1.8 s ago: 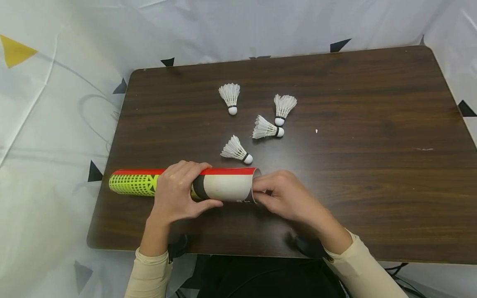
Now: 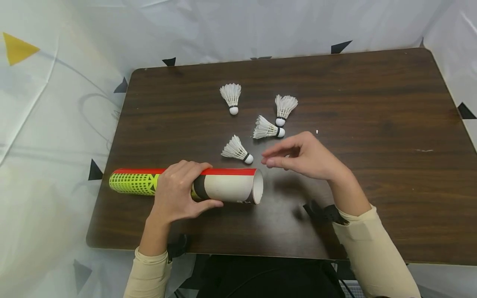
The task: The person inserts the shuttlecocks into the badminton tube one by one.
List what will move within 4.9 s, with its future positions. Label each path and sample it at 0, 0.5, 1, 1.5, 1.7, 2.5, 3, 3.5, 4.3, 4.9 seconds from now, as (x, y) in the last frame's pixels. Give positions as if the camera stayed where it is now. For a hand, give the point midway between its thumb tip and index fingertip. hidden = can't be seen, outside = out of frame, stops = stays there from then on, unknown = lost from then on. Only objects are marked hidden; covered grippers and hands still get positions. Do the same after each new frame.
white feather shuttlecock: (237, 151) (237, 151) (241, 157) (262, 154) (281, 149) (261, 183) (260, 176) hidden hidden hidden
right hand: (265, 161) (239, 144) (246, 152) (271, 157) (292, 156) (265, 195) (254, 194) (254, 193) (250, 188) (258, 193)

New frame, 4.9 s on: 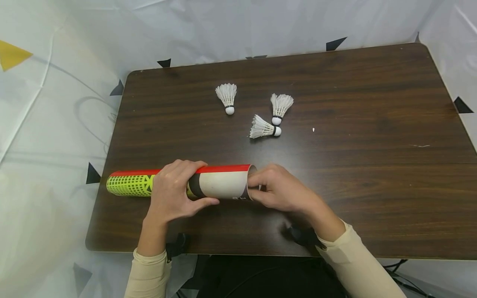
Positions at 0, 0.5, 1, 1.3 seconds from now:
right hand: (254, 192) (260, 171) (266, 129) unknown

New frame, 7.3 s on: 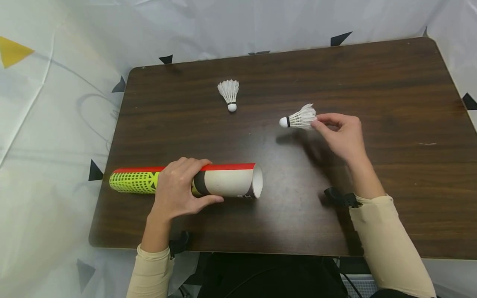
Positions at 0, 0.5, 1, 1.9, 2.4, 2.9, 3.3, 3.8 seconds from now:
white feather shuttlecock: (299, 118) (285, 158) (263, 175) hidden hidden hidden hidden hidden
right hand: (312, 122) (304, 160) (272, 181) (254, 185) (247, 183) (250, 185) (256, 182) (251, 115)

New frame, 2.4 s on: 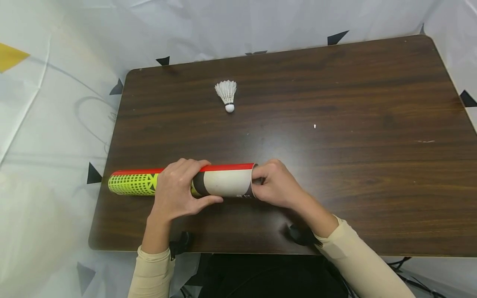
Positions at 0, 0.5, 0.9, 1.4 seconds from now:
right hand: (246, 183) (248, 185) (255, 182) (249, 115)

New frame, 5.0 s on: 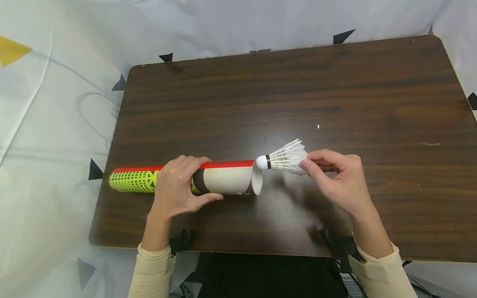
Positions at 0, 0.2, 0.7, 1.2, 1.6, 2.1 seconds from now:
white feather shuttlecock: (284, 159) (281, 166) (259, 176) (258, 173) (257, 172) hidden
right hand: (302, 165) (299, 171) (264, 185) (254, 184) (252, 181) (252, 186)

